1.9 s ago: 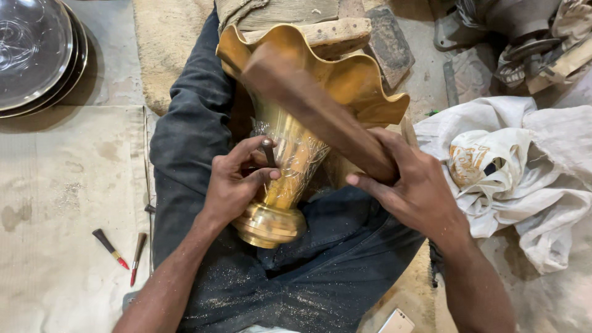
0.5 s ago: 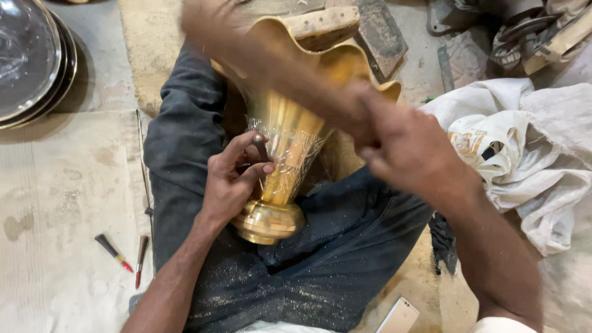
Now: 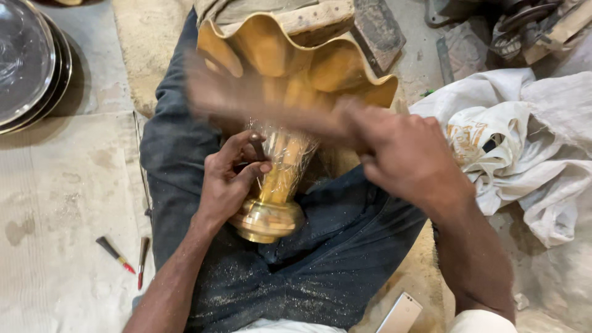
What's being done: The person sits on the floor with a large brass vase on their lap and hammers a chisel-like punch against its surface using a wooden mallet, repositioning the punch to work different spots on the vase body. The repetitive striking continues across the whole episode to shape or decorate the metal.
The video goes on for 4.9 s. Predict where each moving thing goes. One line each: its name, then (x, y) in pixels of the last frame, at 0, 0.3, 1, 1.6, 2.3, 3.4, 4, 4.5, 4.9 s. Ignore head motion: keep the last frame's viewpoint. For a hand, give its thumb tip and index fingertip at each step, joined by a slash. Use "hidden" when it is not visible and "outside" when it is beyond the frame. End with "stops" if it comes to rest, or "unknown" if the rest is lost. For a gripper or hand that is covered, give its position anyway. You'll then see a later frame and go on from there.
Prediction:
wooden mallet stick: (282, 116) (284, 123) (283, 126) (282, 83) (302, 101) (283, 124) (294, 91) (294, 120) (319, 90)
metal engraving punch: (259, 151) (259, 152) (260, 154) (264, 156) (270, 146) stops
left hand: (268, 166)/(260, 136) (267, 166)/(260, 136) (268, 167)/(262, 137) (269, 170)/(265, 148) (276, 160)/(272, 128) (273, 157)/(267, 131) (276, 162)/(270, 129) (276, 161)/(274, 130) (277, 164)/(272, 137)
right hand: (365, 148)/(347, 118) (363, 148)/(340, 106) (364, 153)/(338, 118) (356, 153)/(351, 112) (358, 181)/(365, 123) (349, 174)/(340, 129) (354, 156)/(349, 102) (351, 173)/(342, 128) (364, 176)/(356, 133)

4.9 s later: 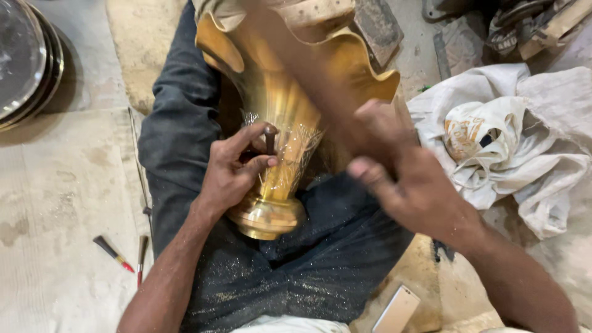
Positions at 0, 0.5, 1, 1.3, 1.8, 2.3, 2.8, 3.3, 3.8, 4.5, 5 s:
wooden mallet stick: (319, 85) (314, 80) (292, 137) (384, 82) (325, 108) (335, 105) (387, 79) (320, 121) (338, 103) (322, 85) (309, 113)
metal engraving punch: (270, 144) (270, 145) (271, 150) (290, 138) (295, 138) (296, 138) (296, 138) (294, 141) (296, 138) (279, 135) (279, 137)
left hand: (276, 160)/(271, 134) (275, 161)/(271, 136) (277, 163)/(273, 139) (290, 155)/(294, 125) (296, 153)/(299, 127) (292, 150)/(302, 121) (298, 155)/(299, 125) (291, 150)/(303, 121) (292, 150)/(302, 123) (279, 146)/(281, 114) (281, 150)/(279, 116)
right hand: (364, 172)/(356, 128) (364, 165)/(374, 109) (360, 192)/(353, 144) (362, 191)/(386, 129) (376, 136)/(377, 118) (374, 140)/(378, 115) (366, 141)/(382, 134) (380, 151)/(377, 131) (368, 146)/(372, 129) (375, 140)/(365, 124) (388, 137)/(382, 120)

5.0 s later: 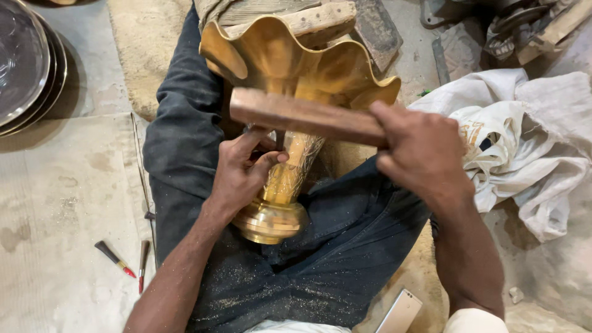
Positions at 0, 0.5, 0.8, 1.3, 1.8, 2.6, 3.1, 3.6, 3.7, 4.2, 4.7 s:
wooden mallet stick: (310, 117) (307, 119) (325, 90) (358, 129) (382, 76) (325, 94) (327, 92) (315, 118) (330, 101) (357, 87) (342, 114)
metal engraving punch: (280, 142) (279, 144) (281, 144) (281, 132) (285, 137) (288, 135) (290, 136) (289, 139) (290, 137) (293, 139) (283, 128)
left hand: (282, 154)/(280, 121) (278, 153)/(283, 126) (276, 157)/(283, 131) (284, 153)/(283, 118) (273, 148)/(288, 118) (282, 147)/(291, 117) (282, 150)/(294, 116) (289, 153)/(297, 122) (288, 153)/(297, 120) (287, 155)/(298, 124) (293, 150)/(292, 116)
right hand: (388, 141)/(382, 124) (383, 149)/(369, 128) (361, 149)/(366, 129) (340, 180)/(356, 166) (362, 135)/(375, 112) (375, 146)/(373, 122) (379, 152)/(371, 126) (388, 153)/(379, 128) (379, 146)/(375, 121) (370, 143)/(381, 119) (361, 162)/(373, 145)

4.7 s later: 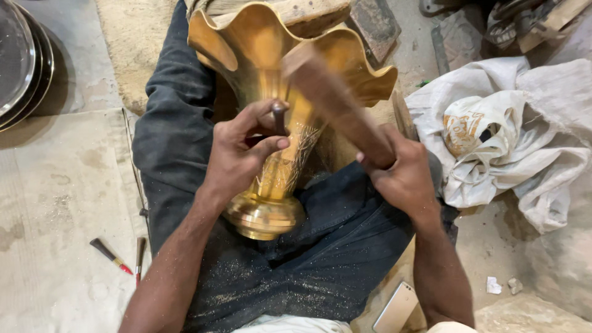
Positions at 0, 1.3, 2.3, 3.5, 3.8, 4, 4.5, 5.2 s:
wooden mallet stick: (339, 106) (341, 87) (439, 60) (325, 111) (338, 97) (342, 127) (371, 133) (338, 121)
metal engraving punch: (279, 121) (297, 124) (300, 124) (297, 129) (300, 129) (266, 107) (309, 132) (304, 130)
left hand: (290, 144)/(287, 109) (280, 137)/(301, 107) (277, 138)/(302, 109) (289, 137)/(304, 107) (292, 141)/(304, 116) (284, 134)/(279, 109) (297, 149)/(320, 118) (296, 143)/(313, 114)
right hand: (359, 155)/(371, 137) (388, 141)/(380, 112) (376, 128)/(388, 127) (394, 149)/(392, 123) (386, 152)/(385, 121) (355, 193)/(372, 164) (361, 209)/(363, 189) (360, 201)/(379, 186)

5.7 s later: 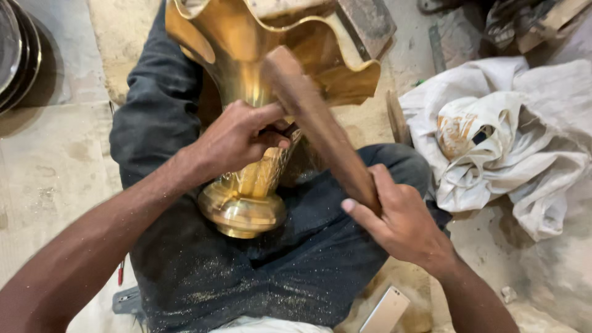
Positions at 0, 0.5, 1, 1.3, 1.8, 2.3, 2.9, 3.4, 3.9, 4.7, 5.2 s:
wooden mallet stick: (324, 131) (315, 143) (420, 74) (373, 78) (380, 85) (383, 90) (342, 79) (335, 81) (383, 80) (309, 110) (310, 110)
metal engraving punch: (290, 130) (285, 133) (295, 130) (294, 130) (290, 130) (289, 130) (273, 133) (277, 133) (279, 134) (284, 137) (287, 135)
left hand: (288, 142)/(304, 107) (284, 138)/(304, 107) (287, 146)/(307, 115) (279, 144)/(302, 114) (278, 144)/(300, 114) (281, 146)/(300, 114) (272, 146)/(282, 116) (265, 145)/(279, 114) (262, 147)/(281, 117) (268, 146)/(287, 120) (277, 149)/(287, 126)
right hand: (346, 207)/(363, 182) (342, 205)/(360, 179) (367, 158)/(373, 147) (362, 122)/(376, 109) (364, 128)/(379, 120) (356, 140)/(369, 128) (364, 136)/(378, 114) (366, 124)/(379, 107) (368, 137)/(382, 118) (380, 146)/(373, 114) (383, 145)/(379, 124)

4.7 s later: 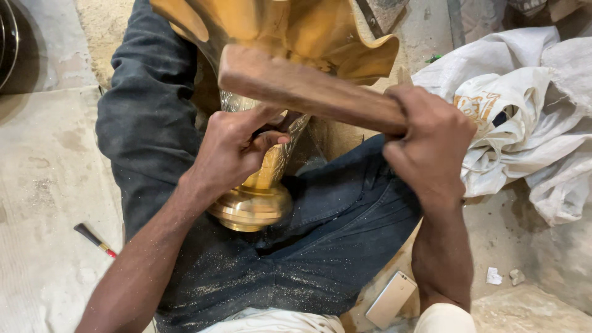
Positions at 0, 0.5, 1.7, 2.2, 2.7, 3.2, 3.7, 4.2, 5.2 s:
wooden mallet stick: (314, 91) (315, 91) (325, 87) (336, 83) (338, 81) (329, 84) (404, 66) (328, 97) (332, 98)
metal engraving punch: (288, 121) (291, 119) (292, 121) (291, 122) (292, 124) (291, 124) (253, 98) (279, 129) (280, 125)
left hand: (272, 130)/(292, 103) (280, 134)/(291, 108) (284, 133)/(294, 101) (288, 137)/(297, 109) (288, 140)/(297, 108) (288, 141)/(299, 108) (259, 113)/(254, 78) (277, 143)/(287, 112) (272, 137)/(286, 111)
right hand: (391, 129)/(384, 94) (394, 128)/(390, 105) (387, 121)/(386, 95) (381, 123)/(381, 98) (380, 122)/(383, 97) (379, 128)/(376, 102) (361, 164)/(394, 125) (354, 194)/(370, 153) (371, 177)/(388, 136)

